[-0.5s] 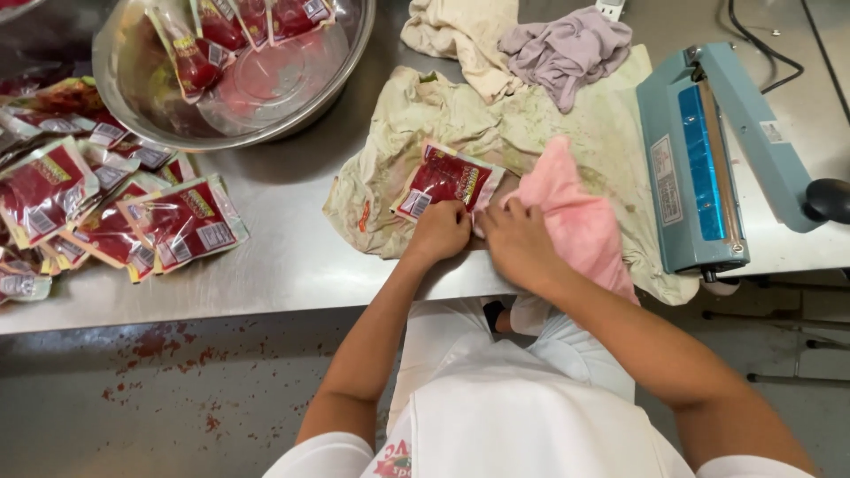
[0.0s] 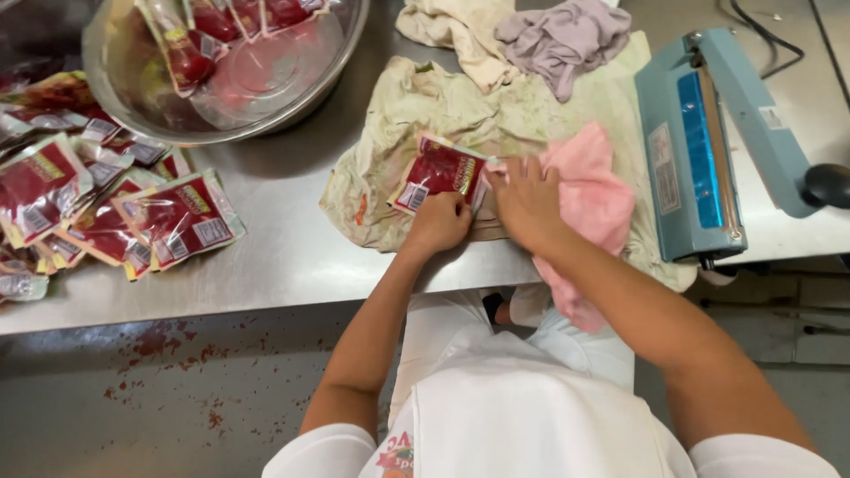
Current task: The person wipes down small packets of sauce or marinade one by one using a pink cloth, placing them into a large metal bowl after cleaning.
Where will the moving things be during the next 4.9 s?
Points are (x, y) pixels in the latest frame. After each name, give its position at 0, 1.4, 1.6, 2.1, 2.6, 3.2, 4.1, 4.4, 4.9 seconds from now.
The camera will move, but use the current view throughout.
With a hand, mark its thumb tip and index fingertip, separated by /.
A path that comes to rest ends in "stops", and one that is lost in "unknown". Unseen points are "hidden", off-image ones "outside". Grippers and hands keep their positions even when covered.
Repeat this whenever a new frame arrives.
pink cloth: (587, 212) (595, 217) (594, 214) (591, 208) (594, 192) (622, 172) (616, 171) stops
red marinade packet: (441, 177) (415, 181) (302, 254) (77, 128) stops
red marinade packet: (185, 50) (185, 50) (185, 50) (185, 50) (206, 46) outside (507, 195) stops
left hand: (467, 207)/(465, 214) (377, 185)/(376, 190) (235, 202)/(233, 200) (69, 35)/(76, 37) (175, 32)/(167, 17) outside (482, 187)/(477, 182) (456, 179)/(464, 179) (449, 183)/(458, 187)
right hand: (501, 196)/(491, 177) (529, 187)/(518, 168) (528, 188)/(515, 171) (523, 190)/(506, 169) (528, 187)/(510, 168) (551, 128)/(566, 84) (548, 188)/(545, 186) (558, 187)/(557, 188) (552, 191)/(552, 192)

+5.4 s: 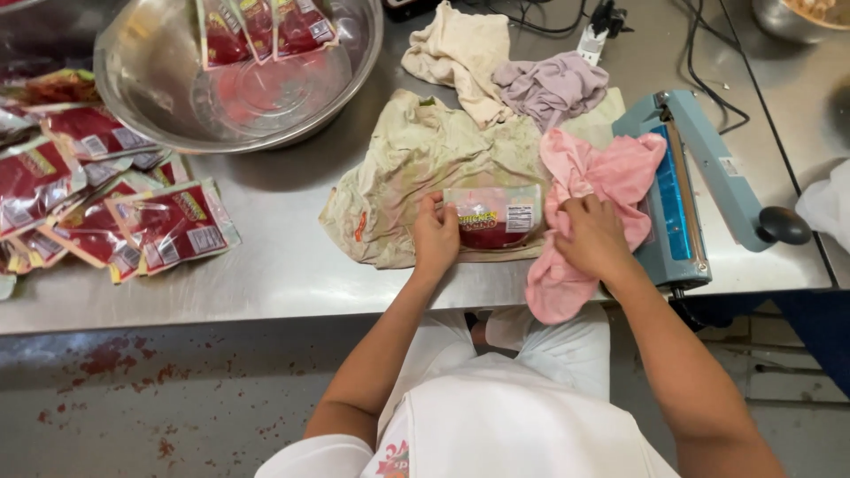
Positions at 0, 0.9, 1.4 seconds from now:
pink cloth: (591, 206) (526, 202) (536, 215)
left hand: (449, 207)/(448, 198) (468, 214)/(466, 216) (483, 216)/(474, 217)
right hand: (556, 239)/(562, 211) (473, 232)/(478, 207) (520, 222)/(524, 200)

